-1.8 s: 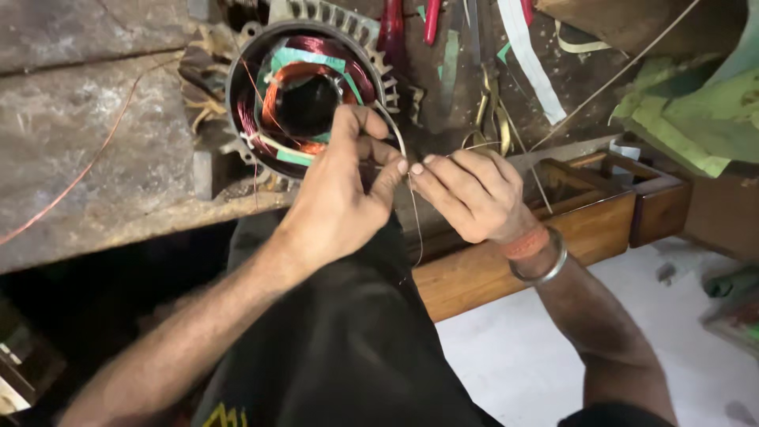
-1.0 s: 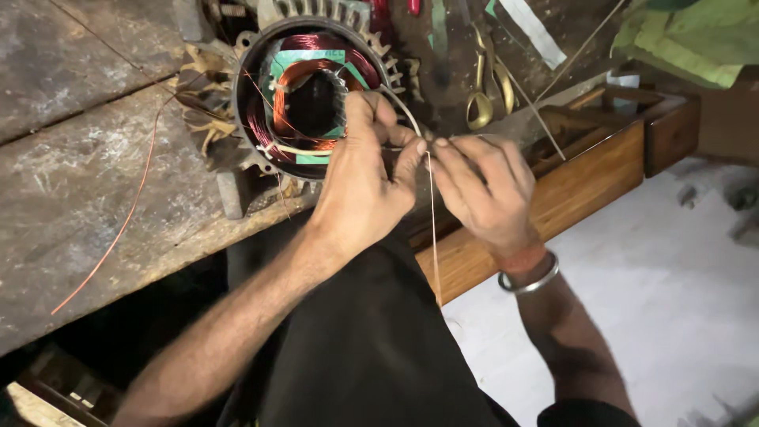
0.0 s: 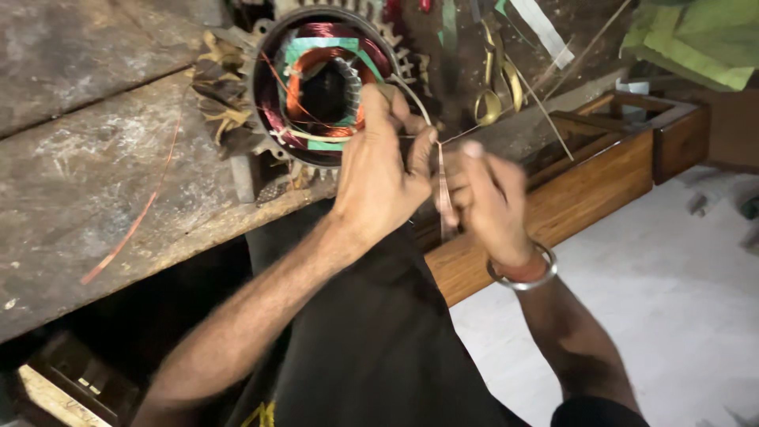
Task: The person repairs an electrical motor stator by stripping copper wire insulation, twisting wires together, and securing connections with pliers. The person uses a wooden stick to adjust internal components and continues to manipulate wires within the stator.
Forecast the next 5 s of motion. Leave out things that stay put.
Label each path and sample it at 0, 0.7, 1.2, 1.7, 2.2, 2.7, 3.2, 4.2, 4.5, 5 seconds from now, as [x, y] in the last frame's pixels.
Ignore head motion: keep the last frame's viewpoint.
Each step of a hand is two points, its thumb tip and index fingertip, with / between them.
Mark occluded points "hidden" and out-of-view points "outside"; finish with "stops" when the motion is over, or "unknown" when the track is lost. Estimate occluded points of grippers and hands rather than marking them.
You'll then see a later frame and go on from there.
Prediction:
left hand: [430, 131]/[397, 109] [428, 131]/[413, 116] [425, 134]/[419, 121] [428, 132]/[420, 116] [425, 148]/[431, 137] [425, 159]/[428, 151] [425, 155]/[431, 151] [431, 157]/[421, 153] [414, 158]/[416, 154] [419, 153]/[412, 151]
right hand: [469, 151]/[440, 165] [459, 157]/[473, 138] [460, 160]/[466, 143] [482, 145]/[448, 155] [447, 141]/[439, 158] [454, 141]/[446, 156] [458, 142]/[449, 150] [440, 153]/[445, 146] [488, 170]/[454, 196] [436, 148]/[434, 142]

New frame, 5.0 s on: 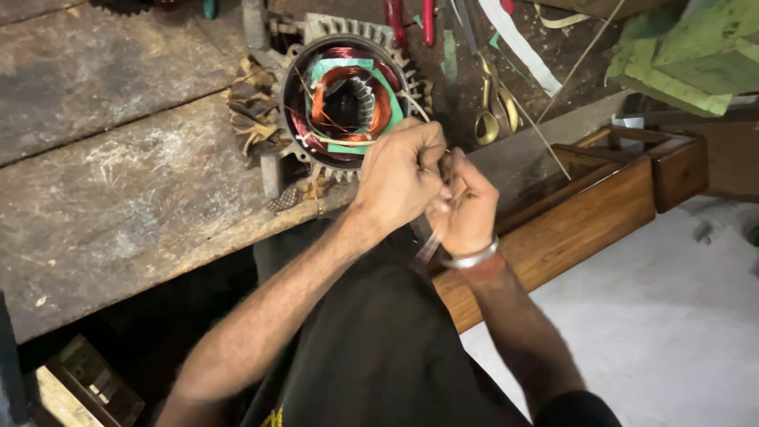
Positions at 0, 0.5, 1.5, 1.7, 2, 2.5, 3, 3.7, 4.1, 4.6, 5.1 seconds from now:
left hand: [428, 162]/[422, 159] [435, 160]/[422, 161] [426, 169]/[421, 164] [434, 146]/[432, 144] [432, 150]/[435, 143] [435, 151]/[437, 147] [441, 139]/[431, 132] [440, 141]/[425, 145] [439, 139]/[421, 148] [437, 140]/[415, 152] [439, 140]/[416, 156]
right hand: [443, 160]/[442, 155] [450, 156]/[455, 154] [452, 181]/[465, 169] [449, 160]/[454, 158] [466, 165]/[467, 157] [456, 168]/[451, 164] [457, 153]/[465, 140] [459, 168]/[470, 152] [452, 159]/[456, 151] [459, 172]/[473, 158] [451, 177]/[448, 169]

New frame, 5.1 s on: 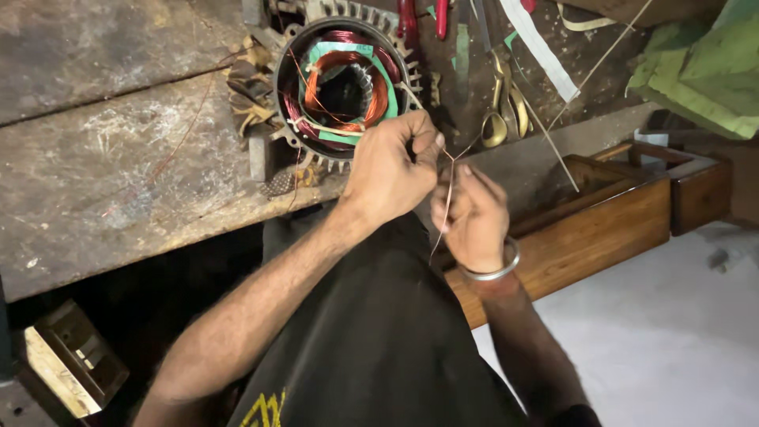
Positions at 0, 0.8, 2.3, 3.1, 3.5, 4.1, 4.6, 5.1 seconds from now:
teal-handled needle-nose pliers: outside outside hidden [626, 96] [569, 213] [533, 118] [465, 138] [463, 141]
sleeved copper wire leads: [449, 157] [445, 147] [441, 142] [422, 125] [431, 134] stops
left hand: [438, 139]/[412, 155] [438, 152]/[411, 148] [467, 165]/[475, 164] [433, 149]/[429, 137] [442, 159]/[429, 150] [455, 163]/[443, 158] stops
right hand: [449, 179]/[448, 170] [516, 106]/[505, 105] outside [656, 51]/[606, 82] [609, 217]/[544, 180] [598, 128]/[546, 125] [542, 127]/[492, 137] [521, 125]/[501, 138]

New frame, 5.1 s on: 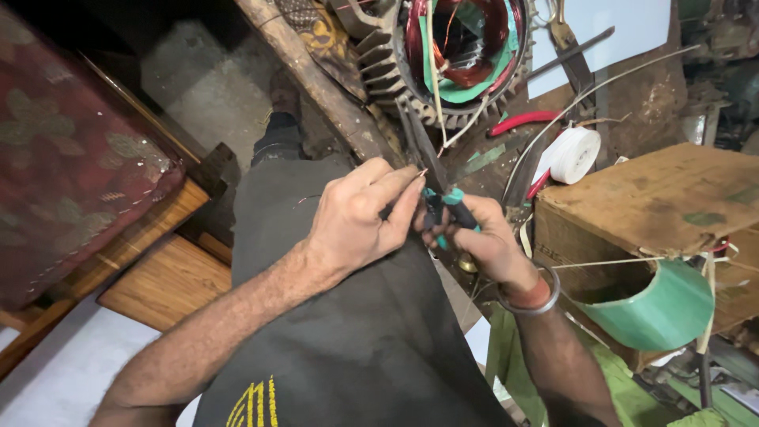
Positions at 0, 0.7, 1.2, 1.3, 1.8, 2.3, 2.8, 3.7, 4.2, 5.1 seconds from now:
teal-handled needle-nose pliers: [436, 187] [525, 254] [448, 226] [420, 246] [255, 137] [280, 122] [332, 119] [315, 118] [318, 117] [327, 118]
red-handled combination pliers: [531, 119] [531, 119] [531, 119] [531, 119] [567, 154] [561, 327] [412, 398] [357, 279] [338, 270] [323, 232]
sleeved copper wire leads: [442, 148] [441, 148] [441, 148] [441, 148] [441, 148] [441, 148] [441, 148] [414, 147] stops
left hand: [416, 185]/[416, 173] [465, 219]/[473, 194] [468, 256]/[472, 238] [429, 267]/[442, 246] [222, 168]/[258, 123] [233, 125]/[291, 99] [288, 119]/[338, 100] [268, 117]/[313, 89] [265, 115]/[318, 93] [276, 109]/[332, 90]
right hand: [458, 236]/[439, 226] [482, 300]/[481, 276] [535, 236]/[502, 233] [553, 159]/[538, 156] [607, 103]/[596, 110] [584, 350]/[582, 357] outside [331, 305]/[368, 284] [326, 295]/[350, 264] [319, 259]/[348, 247]

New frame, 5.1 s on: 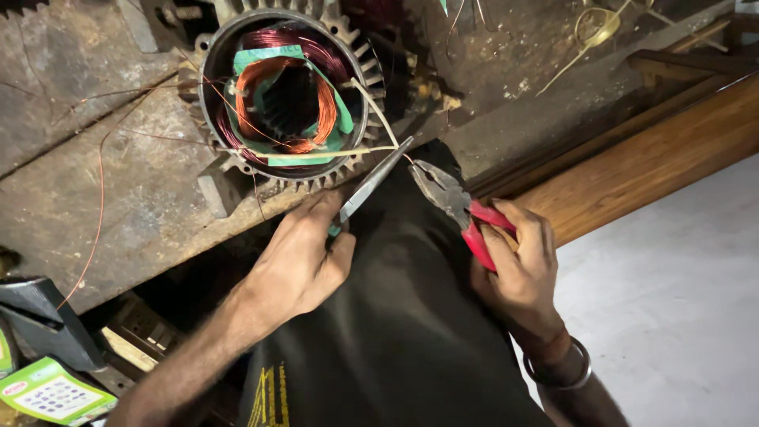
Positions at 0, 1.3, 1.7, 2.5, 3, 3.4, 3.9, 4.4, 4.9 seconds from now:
teal-handled needle-nose pliers: [356, 199] [356, 198] [357, 198] [356, 199] [358, 204] [357, 202] [358, 200] [361, 202] [352, 235]
red-handled combination pliers: [460, 208] [458, 208] [455, 207] [459, 215] [463, 219] [464, 212] [465, 212] [467, 218] [507, 173]
left hand: [341, 242]/[333, 191] [343, 237]/[335, 191] [341, 234]/[339, 188] [338, 238]/[345, 211] [343, 240]/[346, 203] [345, 236]/[342, 189] [346, 239]/[361, 204] [346, 241]/[344, 204] [345, 274]/[343, 218]
right hand: [478, 237]/[478, 215] [478, 242]/[480, 214] [478, 254]/[471, 227] [479, 252]/[478, 223] [507, 279]/[487, 274] [484, 244]/[486, 219] [486, 246]/[486, 220] [503, 262]/[479, 254] [532, 213]/[505, 200]

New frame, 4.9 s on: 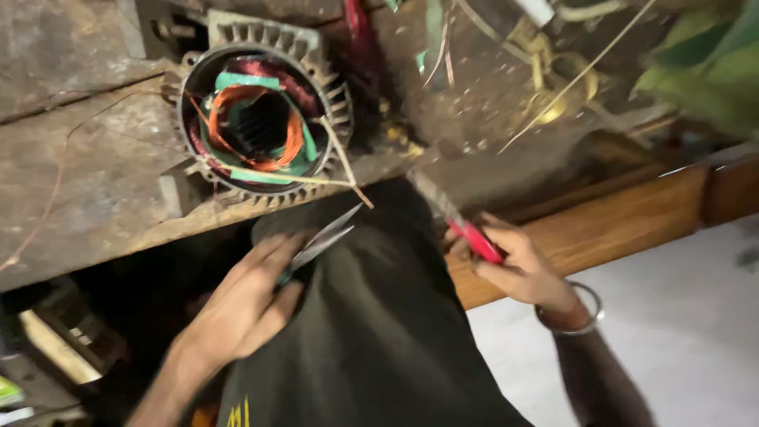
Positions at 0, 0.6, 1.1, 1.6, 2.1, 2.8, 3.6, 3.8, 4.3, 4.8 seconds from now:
teal-handled needle-nose pliers: [304, 255] [120, 183] [128, 165] stops
red-handled combination pliers: [458, 221] [447, 83] [456, 92] [465, 102] stops
sleeved copper wire leads: [356, 187] [356, 187] [354, 160] [297, 202] [301, 195] [269, 164] [254, 157] [248, 160] [251, 165] [255, 166]
left hand: [288, 291]/[296, 238] [127, 182]/[69, 169] [289, 211]/[279, 208] [350, 196]/[357, 159] [360, 197]/[362, 159] [368, 178]/[349, 143] [357, 155]/[346, 156] [356, 154]/[345, 158] [359, 153]/[348, 154] [361, 152]/[346, 149]
right hand: [472, 261]/[450, 245] [435, 81]/[441, 61] [372, 88]/[387, 107] [379, 94]/[373, 87] [397, 121]/[356, 133] [398, 78]/[356, 95] [394, 77]/[359, 95] [395, 73]/[362, 90] [384, 77]/[361, 88] [390, 70]/[366, 83]

